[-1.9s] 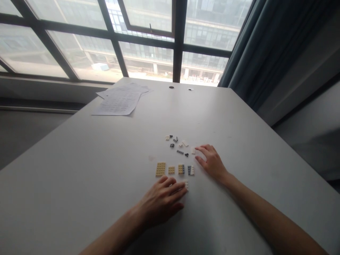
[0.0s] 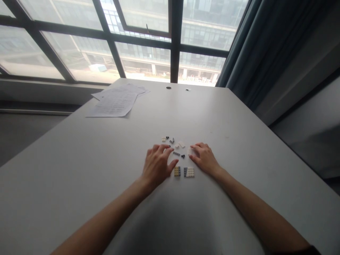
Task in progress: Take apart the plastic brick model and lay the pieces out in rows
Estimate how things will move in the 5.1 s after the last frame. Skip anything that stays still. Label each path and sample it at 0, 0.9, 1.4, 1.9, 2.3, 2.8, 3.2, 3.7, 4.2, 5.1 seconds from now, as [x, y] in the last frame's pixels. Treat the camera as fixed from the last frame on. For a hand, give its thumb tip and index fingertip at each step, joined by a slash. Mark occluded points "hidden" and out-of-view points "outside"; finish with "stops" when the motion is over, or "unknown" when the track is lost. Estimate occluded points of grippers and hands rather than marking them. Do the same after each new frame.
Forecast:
smooth white tile: [190, 152] [201, 141] [190, 189] [188, 189] [190, 187] [191, 186] stops
smooth white tile: [182, 145] [180, 138] [182, 189] [184, 189] [186, 187] stops
small cream-white pieces: [164, 140] [164, 140] [164, 140] [164, 140] [164, 140] [164, 140] [164, 140] [164, 140] [163, 140] [196, 160]
left hand: [177, 160]/[175, 152] [179, 137]/[184, 138] [180, 193]/[182, 186] [181, 206]/[186, 197] [184, 206]/[188, 192] [184, 207]/[189, 192] [184, 206]/[189, 192] [161, 149]/[161, 142] [165, 142]/[165, 140] [177, 169]/[179, 162]
right hand: [191, 155]/[190, 148] [205, 140]/[193, 141] [190, 193]/[189, 185] [195, 200]/[190, 194] [196, 198]/[191, 190] [197, 196]/[192, 188] [197, 196]/[192, 188] [201, 190]/[196, 184] [202, 188]/[197, 183] [197, 162]/[196, 160]

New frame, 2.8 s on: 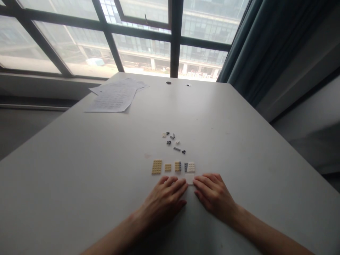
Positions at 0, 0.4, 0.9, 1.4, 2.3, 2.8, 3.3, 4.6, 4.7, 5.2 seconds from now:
small cream-white pieces: [164, 135] [164, 135] [164, 135] [163, 135] [197, 155] [191, 157] stops
small white brick: [177, 142] [177, 142] [177, 142] [177, 142] [177, 142] [177, 142] [177, 142] [196, 174] [196, 182] [193, 189]
left hand: [185, 200]/[190, 186] [185, 199]/[190, 186] [161, 144]/[162, 137] [165, 137]/[165, 135] [177, 163]/[180, 157] [151, 151]/[152, 150] stops
right hand: [197, 190]/[193, 182] [197, 190]/[193, 182] [202, 184]/[197, 178] [202, 183]/[197, 178] [198, 157]/[197, 155] [193, 156]/[192, 157] [193, 154]/[191, 151] [200, 175]/[197, 173] [201, 183]/[199, 184] [198, 193]/[194, 195]

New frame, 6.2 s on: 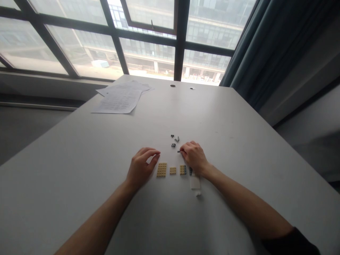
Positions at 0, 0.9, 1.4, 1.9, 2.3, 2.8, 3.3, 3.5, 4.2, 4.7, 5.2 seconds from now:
long gray plate: [180, 152] [194, 184] [192, 182] [192, 186] [191, 167] [189, 169] stops
left hand: [158, 155]/[160, 154] [190, 189]/[195, 186] [187, 190]/[194, 189] [186, 196]/[193, 193] [182, 184]/[187, 184] [183, 185]/[187, 183] [184, 185]/[187, 183] [183, 185]/[187, 183] [169, 153]/[170, 145] [178, 142]/[173, 138] [176, 140]/[175, 140]
right hand: [182, 151]/[180, 152] [194, 186]/[197, 184] [192, 183]/[193, 181] [192, 197]/[189, 184] [191, 173]/[189, 161] [188, 176]/[184, 164] [189, 174]/[184, 166] [190, 175]/[185, 165] [195, 157]/[193, 152] [187, 154]/[189, 153] [184, 148]/[184, 142]

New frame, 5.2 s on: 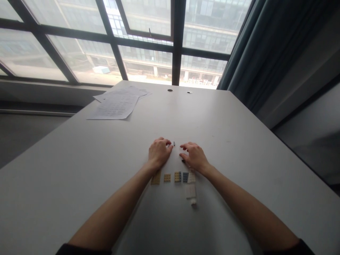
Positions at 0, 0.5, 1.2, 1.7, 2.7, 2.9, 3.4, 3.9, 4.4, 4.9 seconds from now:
short gray piece: [172, 145] [161, 146] [163, 148] [162, 149] [201, 171] [202, 173] [202, 172] [194, 177] [179, 189] [180, 189]
short gray piece: [174, 144] [174, 143] [176, 147] [178, 148] [204, 172] [204, 173] [204, 172] [197, 177] [182, 188] [182, 189]
left hand: [172, 145]/[171, 145] [164, 146]/[162, 144] [164, 151]/[164, 145] [163, 149]/[164, 146] [200, 172]/[203, 169] [198, 168]/[198, 161] [160, 164]/[160, 160] [155, 173]/[156, 170] [156, 176]/[158, 173] [157, 167]/[157, 162]
right hand: [180, 153]/[180, 147] [175, 145]/[173, 143] [180, 149]/[174, 143] [180, 149]/[176, 147] [207, 175]/[202, 169] [206, 175]/[202, 169] [203, 175]/[200, 169] [194, 182]/[193, 176] [180, 192]/[179, 187] [184, 184]/[183, 179]

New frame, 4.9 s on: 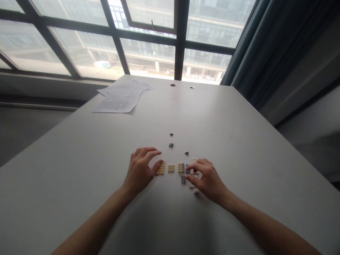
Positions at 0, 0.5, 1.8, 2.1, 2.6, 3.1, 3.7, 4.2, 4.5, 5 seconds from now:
small black connector: [172, 135] [172, 135] [174, 146] [177, 187] [181, 190] stops
small black connector: [187, 153] [188, 152] [198, 167] [187, 190] [186, 189] stops
black square piece: [171, 145] [171, 145] [171, 145] [171, 145] [171, 145] [171, 145] [171, 145] [174, 147] [183, 153] [186, 155]
left hand: [161, 158]/[161, 154] [174, 145]/[170, 145] [174, 148]/[173, 147] [177, 188]/[179, 186] [179, 190]/[180, 187] [180, 187]/[181, 190] [172, 152]/[170, 148] [175, 147]/[175, 147] [183, 153]/[184, 153] [168, 149]/[168, 151]
right hand: [187, 175]/[186, 170] [185, 153]/[188, 153] [196, 169]/[195, 167] [188, 192]/[186, 189] [187, 192]/[185, 189] [187, 190]/[185, 188] [193, 180]/[192, 178] [201, 171]/[199, 171] [203, 165]/[202, 165] [187, 155]/[185, 154]

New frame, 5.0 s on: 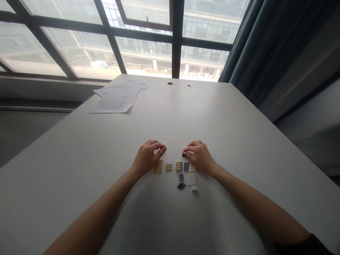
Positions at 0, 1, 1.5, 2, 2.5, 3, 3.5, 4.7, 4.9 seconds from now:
white studded plates: [192, 168] [192, 168] [192, 168] [192, 168] [192, 168] [194, 166] [200, 165] [238, 164] [238, 164]
small cream-white pieces: [193, 158] [193, 158] [193, 158] [192, 158] [238, 155] stops
long gray plate: [185, 166] [185, 166] [185, 166] [185, 166] [185, 166] [186, 167] [193, 165] [231, 164] [231, 164]
long gray plate: [188, 166] [188, 166] [188, 166] [188, 166] [188, 166] [189, 165] [196, 164] [233, 164] [233, 164]
left hand: [165, 148]/[166, 150] [148, 149]/[148, 147] [153, 154]/[154, 151] [153, 155]/[155, 153] [154, 157]/[156, 154] [154, 157]/[157, 154] [155, 158]/[157, 155] [160, 171]/[164, 161] [165, 188]/[168, 166]
right hand: [185, 153]/[183, 153] [219, 158]/[217, 158] [207, 170]/[201, 166] [197, 164]/[189, 159] [241, 159]/[235, 155] [181, 186]/[185, 168] [185, 187]/[191, 170] [204, 167]/[198, 158] [191, 164]/[183, 157]

